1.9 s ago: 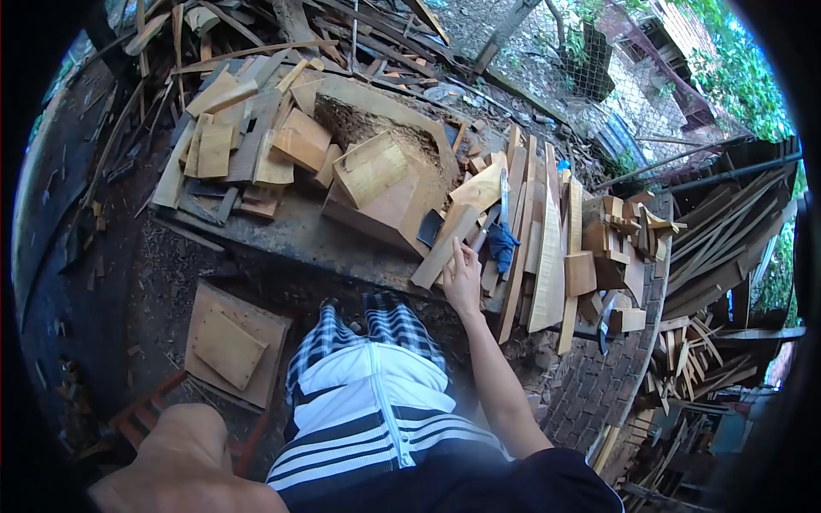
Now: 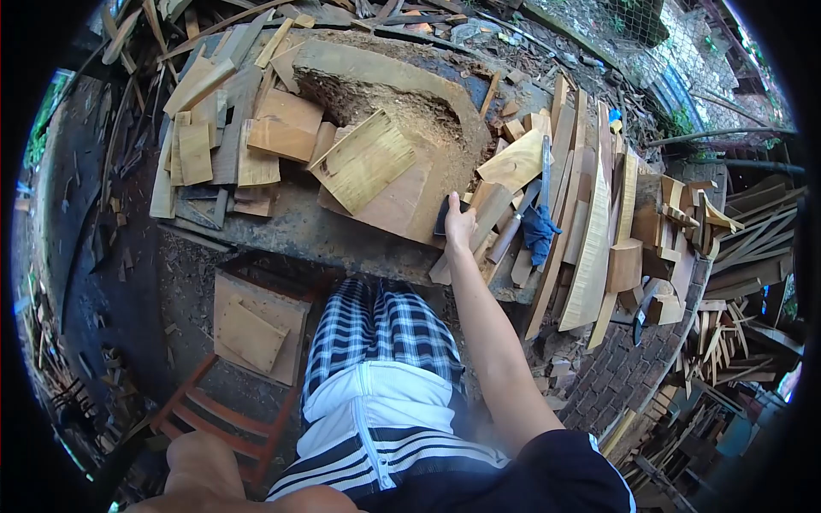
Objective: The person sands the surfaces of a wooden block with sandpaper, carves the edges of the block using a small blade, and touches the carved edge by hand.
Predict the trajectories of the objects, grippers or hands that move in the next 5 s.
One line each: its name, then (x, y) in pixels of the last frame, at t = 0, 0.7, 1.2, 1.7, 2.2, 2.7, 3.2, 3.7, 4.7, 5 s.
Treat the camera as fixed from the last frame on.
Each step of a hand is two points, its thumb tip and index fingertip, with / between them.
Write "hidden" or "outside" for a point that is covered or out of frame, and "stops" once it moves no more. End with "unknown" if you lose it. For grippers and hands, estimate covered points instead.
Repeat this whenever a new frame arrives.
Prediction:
dark blue-grey sandpaper piece: (444, 215) (442, 233) (458, 222) (417, 141) (414, 139) (348, 147) (373, 107) (346, 152) (420, 78) (375, 89)
yellowish rectangular wooden block: (363, 162) (363, 162) (363, 162) (363, 162) (363, 162) (345, 163) (362, 162) stops
right hand: (454, 194)/(472, 208) (446, 210)/(448, 210) (466, 206)/(461, 205) (420, 159)/(420, 134) (412, 170)/(412, 131) (363, 168)/(342, 138) (378, 144)/(359, 116) (368, 162)/(346, 137) (417, 100)/(401, 78) (396, 105)/(367, 85)

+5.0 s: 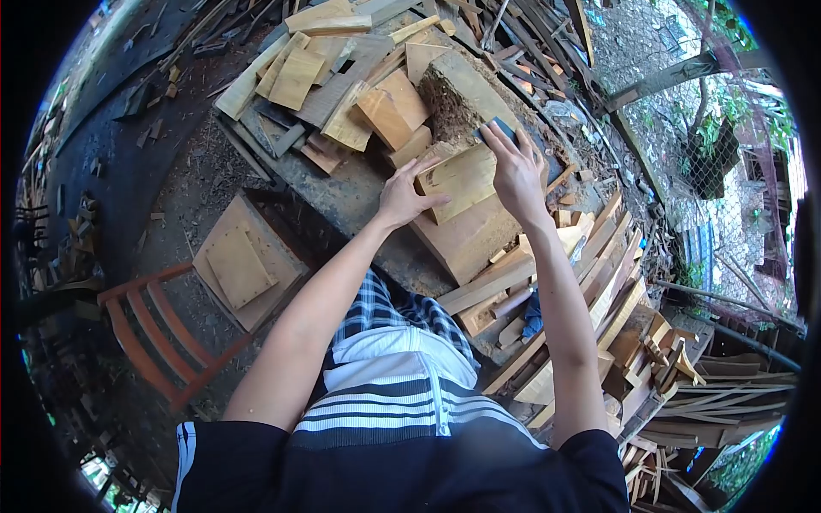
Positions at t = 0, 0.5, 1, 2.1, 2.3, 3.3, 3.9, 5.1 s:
dark blue-grey sandpaper piece: (495, 132) (470, 157) (474, 155) (472, 147) (461, 154) (451, 174) (536, 253) (517, 231)
yellowish rectangular wooden block: (458, 182) (443, 185) (447, 186) (446, 188) (450, 190) (461, 171) (481, 172) (460, 155)
left hand: (449, 199)/(434, 159) (448, 200)/(433, 159) (443, 196)/(427, 159) (444, 195)/(427, 161) (443, 198)/(425, 159) (440, 194)/(422, 160) (459, 155)/(462, 154) (434, 141)/(441, 128)
right hand: (507, 156)/(495, 126) (451, 172)/(450, 163) (459, 183)/(449, 154) (461, 168)/(465, 141) (449, 176)/(455, 150) (459, 198)/(449, 170) (542, 255)/(534, 246) (518, 234)/(517, 223)

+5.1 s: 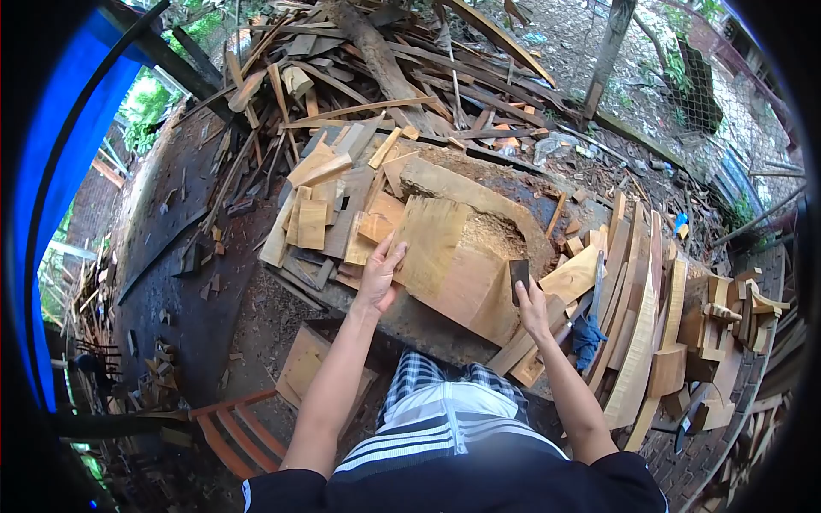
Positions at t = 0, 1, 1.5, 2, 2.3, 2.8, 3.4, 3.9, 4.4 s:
dark blue-grey sandpaper piece: (520, 280) (515, 280) (516, 286) (502, 289) (487, 292) (472, 302) (474, 285) (473, 225) (449, 271)
yellowish rectangular wooden block: (428, 244) (447, 266) stops
left hand: (403, 243)/(409, 230) (418, 271)/(411, 262) (410, 267)/(408, 268) (406, 266)/(406, 265) (399, 267)/(400, 264) (417, 268)/(415, 260) (425, 275)/(415, 265) (424, 274)/(418, 265) (433, 252)/(421, 231)
right hand: (520, 282)/(519, 272) (515, 291)/(515, 279) (515, 297)/(515, 286) (503, 301)/(500, 283) (496, 310)/(480, 291) (487, 319)/(464, 301) (499, 287)/(481, 269) (482, 250)/(466, 219) (457, 293)/(447, 268)

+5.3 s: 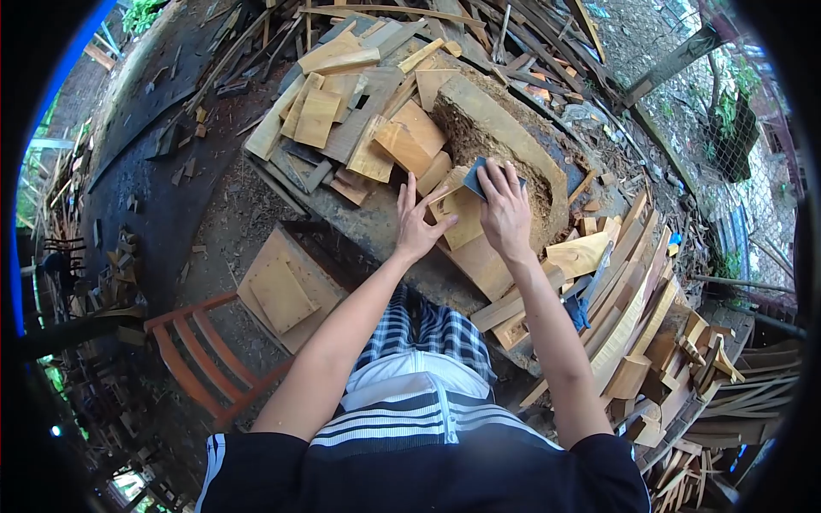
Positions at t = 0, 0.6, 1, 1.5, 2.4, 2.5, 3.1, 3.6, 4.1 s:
dark blue-grey sandpaper piece: (488, 178) (447, 203) (456, 201) (509, 170) (450, 199) (491, 174) (465, 184) (484, 181) (482, 181)
yellowish rectangular wooden block: (460, 212) (478, 204) (481, 201) (472, 207) (478, 201) (465, 210) (478, 201) (457, 212) (459, 214)
right hand: (487, 201)/(483, 169) (459, 216)/(454, 191) (462, 221)/(458, 195) (504, 181)/(505, 161) (460, 212)/(456, 186) (480, 196)/(481, 171) (468, 199)/(470, 173) (478, 200)/(481, 172) (478, 198)/(476, 175)

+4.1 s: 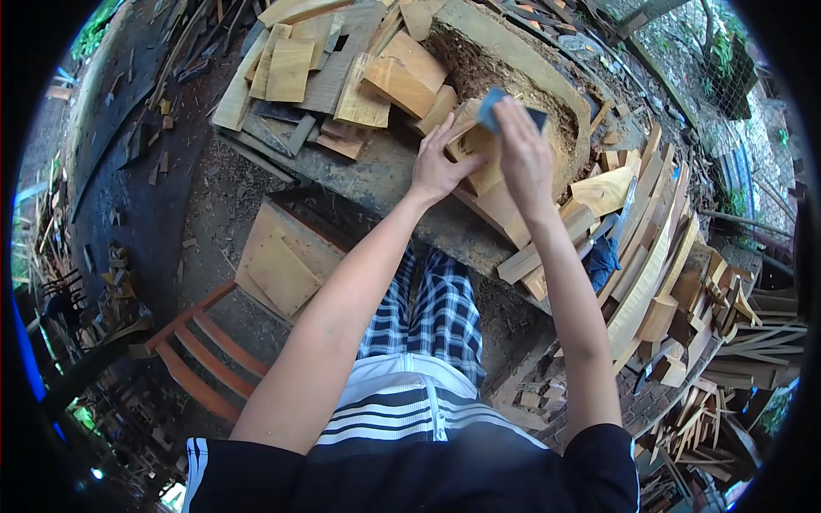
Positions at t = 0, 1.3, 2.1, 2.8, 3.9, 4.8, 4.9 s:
dark blue-grey sandpaper piece: (508, 113) (503, 99) (484, 108) (487, 109) (460, 142) (468, 119) (460, 132)
yellowish rectangular wooden block: (478, 154) (485, 150) (480, 154) (480, 154) (490, 137) (494, 130) (493, 130)
left hand: (483, 162)/(464, 120) (484, 161)/(466, 130) (484, 162)/(461, 124) (482, 160)/(460, 129) (463, 161)/(445, 135) (474, 162)/(458, 134) (473, 159)/(459, 137)
right hand: (505, 133)/(501, 106) (503, 121)/(490, 98) (486, 127)/(473, 110) (487, 131)/(479, 126) (469, 152)/(460, 119) (472, 143)/(467, 113) (471, 142)/(465, 114)

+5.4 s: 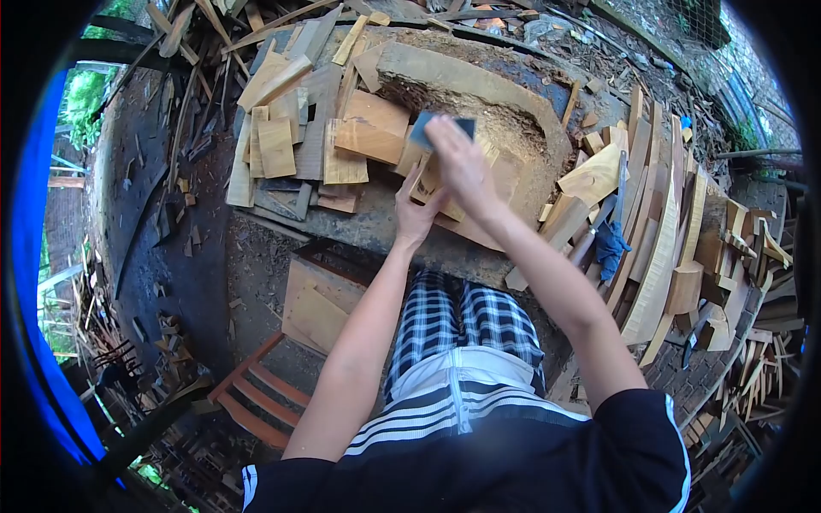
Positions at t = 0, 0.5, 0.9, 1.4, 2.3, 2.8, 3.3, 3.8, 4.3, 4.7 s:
dark blue-grey sandpaper piece: (440, 130) (441, 145) (451, 122) (411, 191) (496, 174) (543, 167) (509, 164) (516, 157) (464, 162) (491, 189)
yellowish rectangular wooden block: (439, 180) (444, 184) (443, 174) (458, 165) (453, 167) (460, 176) (462, 170) (454, 163) (450, 147) (461, 162)
left hand: (446, 190)/(427, 169) (447, 187)/(431, 168) (448, 191)/(423, 165) (446, 191)/(424, 167) (434, 185)/(420, 163) (432, 154)/(439, 145) (440, 164)/(444, 155) (442, 138)/(438, 114) stops
right hand: (436, 165)/(423, 138) (452, 164)/(435, 136) (452, 156)/(435, 128) (430, 193)/(408, 176) (455, 24)/outside (547, 193)/(545, 167) (504, 175)/(505, 146) (511, 163)/(513, 143) (471, 186)/(471, 147) (489, 199)/(492, 172)

